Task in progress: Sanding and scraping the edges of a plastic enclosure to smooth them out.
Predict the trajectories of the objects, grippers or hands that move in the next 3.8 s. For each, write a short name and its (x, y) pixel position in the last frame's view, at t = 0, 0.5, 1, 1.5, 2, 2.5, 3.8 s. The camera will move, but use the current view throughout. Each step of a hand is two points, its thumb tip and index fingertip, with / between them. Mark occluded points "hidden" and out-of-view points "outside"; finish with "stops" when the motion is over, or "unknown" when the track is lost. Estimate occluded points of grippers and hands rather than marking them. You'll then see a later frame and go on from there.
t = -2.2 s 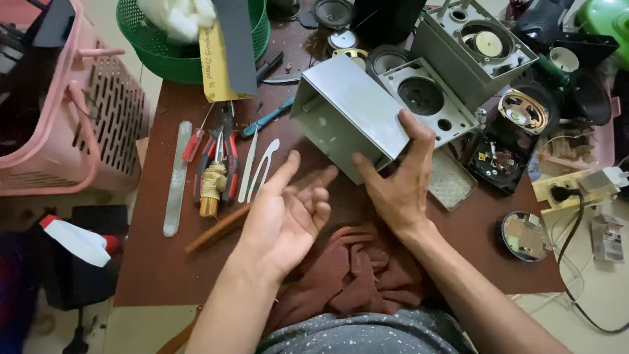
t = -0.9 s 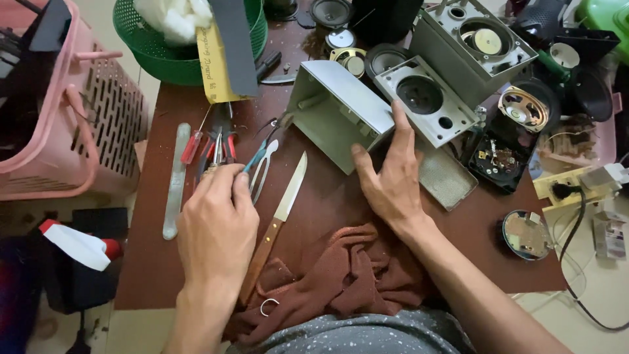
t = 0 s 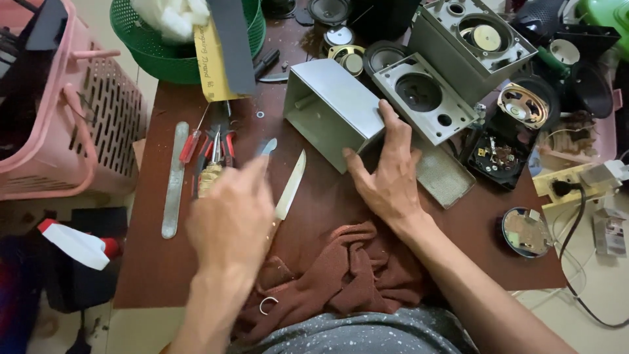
gray plastic enclosure: (334, 112) (334, 113) (336, 111) (334, 110) (336, 109) (338, 111) (341, 125)
knife with wooden handle: (278, 218) (278, 218) (278, 218) (278, 218) (278, 218) (278, 218) (272, 233)
blue toothbrush: (266, 150) (271, 141) (312, 139) (297, 144) (243, 142) (243, 139) (249, 135)
left hand: (266, 184)/(273, 170) (266, 171)/(270, 153) (298, 170)/(312, 153) (280, 169)/(295, 152) (240, 171)/(241, 145) (244, 168)/(240, 145) (272, 156)/(281, 169)
right hand: (343, 153)/(381, 100) (342, 152)/(379, 101) (340, 151)/(380, 100) (344, 151)/(379, 104) (347, 149)/(381, 102) (349, 151)/(383, 105) (369, 165)/(391, 104)

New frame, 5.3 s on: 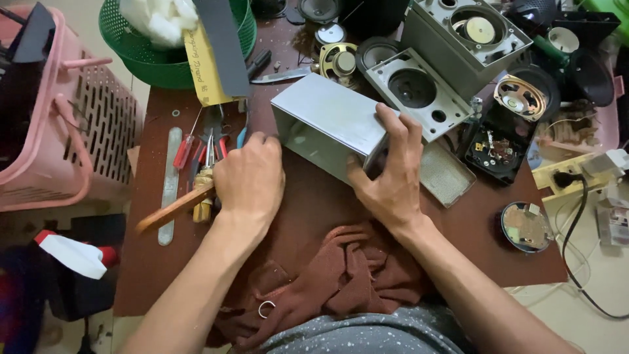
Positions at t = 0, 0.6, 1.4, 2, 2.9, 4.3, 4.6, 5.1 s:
knife with wooden handle: (204, 191) (205, 192) (202, 192) (222, 197) (220, 201) (218, 204) (208, 193) (216, 198)
left hand: (267, 159)/(271, 159) (267, 168)/(275, 166) (267, 164)/(274, 162) (283, 182)/(291, 179) (276, 179)/(283, 178) (277, 183)/(284, 184) (266, 174)/(274, 179) (274, 179)/(280, 181)
right hand: (351, 162)/(381, 103) (352, 166)/(375, 107) (354, 169)/(374, 110) (350, 170)/(370, 111) (350, 169)/(366, 115) (346, 171)/(360, 117) stops

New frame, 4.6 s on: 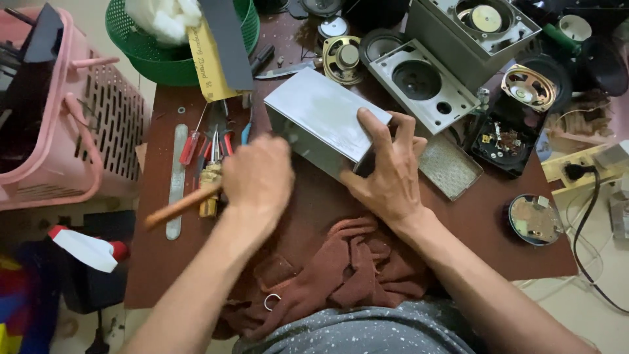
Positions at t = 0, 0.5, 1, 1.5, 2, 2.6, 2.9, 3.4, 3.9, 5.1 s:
gray plastic enclosure: (323, 122) (324, 122) (328, 121) (335, 121) (336, 127) (328, 127) (325, 128) stops
knife with wooden handle: (212, 189) (220, 193) (194, 215) (267, 138) (180, 107) (229, 201) (248, 206) (258, 219) (264, 222) (292, 228)
left hand: (269, 169)/(277, 174) (278, 174)/(284, 176) (269, 151)/(263, 143) (255, 165)/(262, 135) (239, 144)/(244, 148) (289, 157)/(292, 160) (294, 161)/(294, 164) (293, 169)/(300, 168) (293, 168)/(301, 168) (298, 180)/(304, 171)
right hand: (348, 165)/(361, 108) (345, 167)/(360, 110) (346, 155)/(367, 101) (352, 144)/(385, 90) (371, 140)/(381, 97) (351, 157)/(371, 104) (355, 159)/(369, 102) (355, 162)/(367, 105) (358, 163)/(369, 105) (353, 164)/(369, 105)

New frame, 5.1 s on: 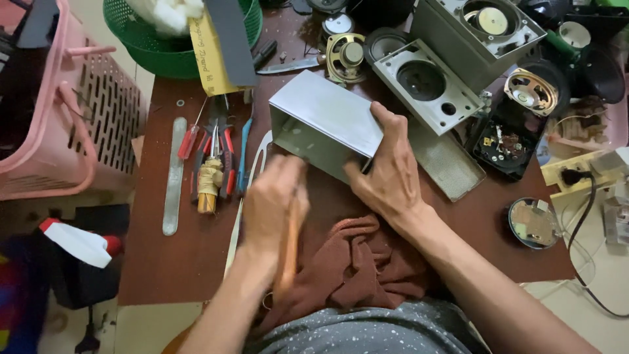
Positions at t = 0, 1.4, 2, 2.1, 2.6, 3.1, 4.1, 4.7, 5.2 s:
knife with wooden handle: (292, 226) (301, 237) (289, 234) (296, 235) (299, 234) (294, 233) (310, 240) (296, 238) (293, 226)
left hand: (299, 178)/(306, 169) (312, 183)/(318, 181) (302, 178)/(308, 176) (305, 178)/(310, 178) (307, 177)/(312, 175) (305, 178)/(312, 174) (313, 198)/(321, 183) (315, 182)/(323, 181) (306, 173)/(314, 171)

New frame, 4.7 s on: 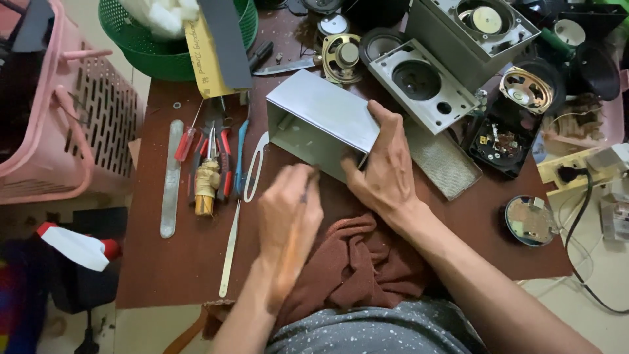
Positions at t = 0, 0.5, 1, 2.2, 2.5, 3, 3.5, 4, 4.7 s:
knife with wooden handle: (294, 238) (290, 226) (280, 228) (290, 230) (284, 229) (293, 231) (295, 233) (298, 237) (311, 246)
left hand: (312, 182)/(320, 181) (303, 173)/(311, 170) (300, 175)/(308, 172) (310, 176)/(318, 175) (303, 177)/(310, 173) (305, 180)/(313, 176) (304, 180)/(314, 174) (311, 179)/(314, 177) (320, 188)/(324, 187)

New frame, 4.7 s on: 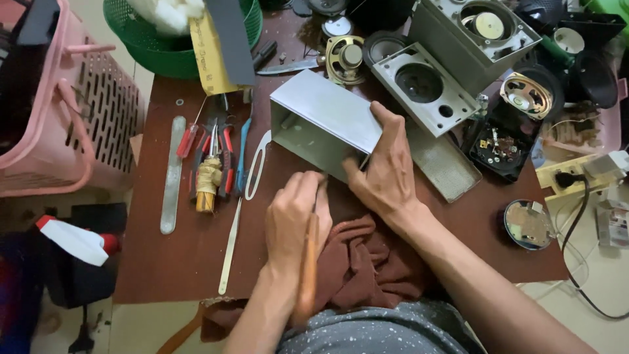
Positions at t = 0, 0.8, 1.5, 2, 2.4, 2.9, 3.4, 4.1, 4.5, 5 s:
knife with wooden handle: (311, 246) (311, 248) (307, 232) (297, 227) (314, 242) (317, 243) (315, 236) (254, 186) (260, 193) (256, 201)
left hand: (321, 188)/(325, 187) (324, 187)/(328, 186) (308, 177)/(314, 171) (307, 175)/(310, 168) (311, 199)/(323, 183) (309, 194)/(321, 182) (306, 190)/(316, 177) (304, 166)/(309, 169) (306, 170)/(310, 170) (298, 160)/(307, 166)

